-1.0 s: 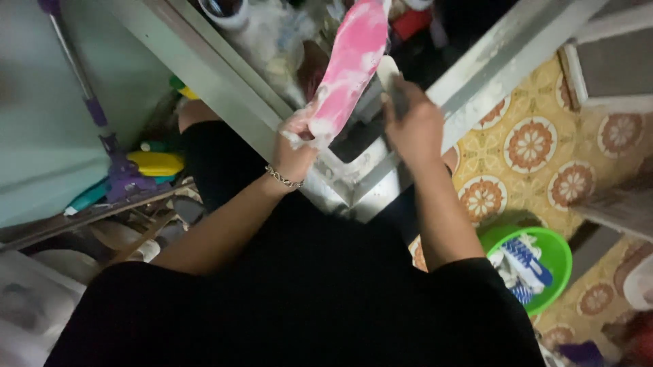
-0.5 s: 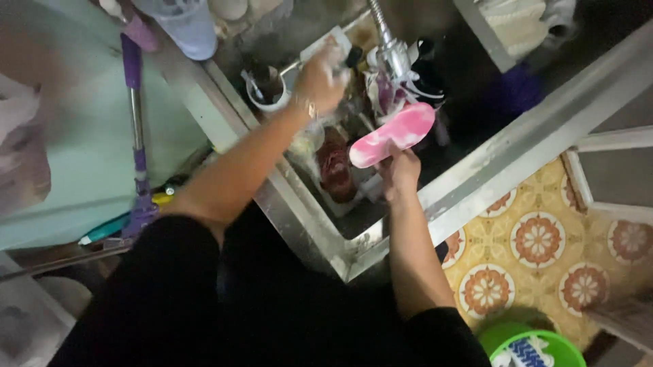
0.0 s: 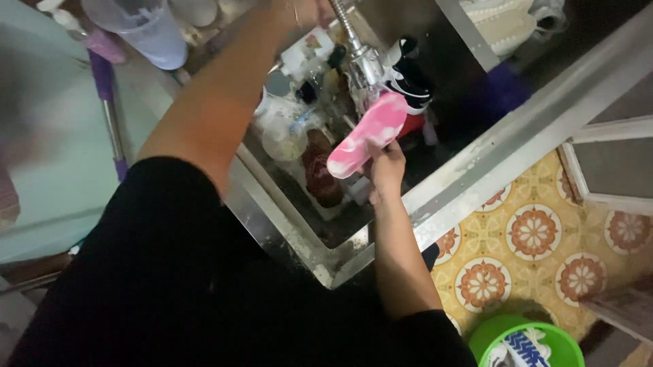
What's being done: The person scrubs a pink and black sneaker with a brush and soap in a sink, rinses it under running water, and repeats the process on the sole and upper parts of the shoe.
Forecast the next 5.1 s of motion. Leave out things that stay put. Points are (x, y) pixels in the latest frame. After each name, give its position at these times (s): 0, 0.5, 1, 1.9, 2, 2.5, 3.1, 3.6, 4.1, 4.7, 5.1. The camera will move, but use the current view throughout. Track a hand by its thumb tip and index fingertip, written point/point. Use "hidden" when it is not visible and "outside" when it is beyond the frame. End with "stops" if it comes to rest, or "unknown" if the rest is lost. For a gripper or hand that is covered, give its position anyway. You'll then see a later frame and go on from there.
pink insole: (368, 136) (362, 132) (409, 134) (419, 122) (419, 121) (404, 97) (385, 146) (358, 166) (352, 148) (360, 139) (354, 129)
magenta and black sneaker: (365, 92) (355, 106) (354, 124) (385, 118) (388, 113) (368, 122) (337, 85) (359, 101) (366, 108) (372, 117) (357, 112)
left hand: (331, 47)/(322, 35) (377, 85)/(366, 67) (343, 149)/(334, 124) (347, 107)/(346, 105) (352, 114)/(345, 111) (328, 147)/(358, 132) (339, 102)/(314, 67) (352, 114)/(338, 73) (355, 117)/(348, 83) (349, 146)/(362, 100) (347, 138)/(348, 81)
right hand: (370, 144)/(375, 136) (361, 140)/(370, 127) (407, 135)/(422, 131) (374, 120)/(427, 108) (375, 115)/(428, 104) (401, 110)/(375, 105) (382, 136)/(399, 120) (347, 144)/(351, 160) (360, 148)/(351, 136) (375, 131)/(372, 129) (343, 136)/(351, 122)

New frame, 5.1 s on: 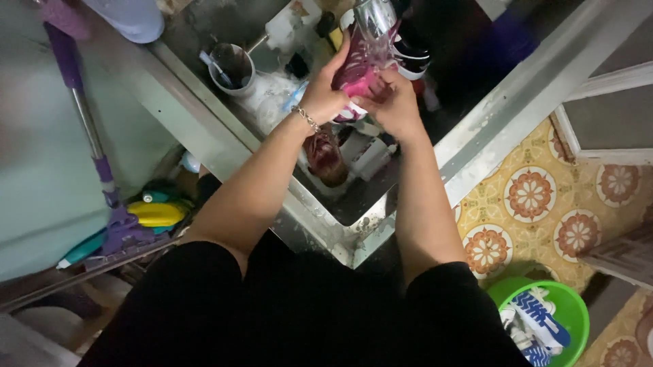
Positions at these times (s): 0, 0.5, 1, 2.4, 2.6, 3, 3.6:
magenta and black sneaker: (363, 66) (368, 69) (376, 81) (402, 51) (408, 43) (409, 42) (400, 45)
left hand: (351, 101)/(348, 36) (348, 99)/(352, 42) (373, 84)/(363, 44) (397, 73)/(384, 78) (396, 56)/(377, 69) (404, 43)/(375, 77) (395, 41)/(370, 73)
right hand: (349, 97)/(356, 80) (362, 76)/(370, 74) (423, 70)/(429, 74) (409, 50)/(394, 44) (408, 44)/(404, 42) (412, 45)/(404, 38) (423, 39)/(408, 27)

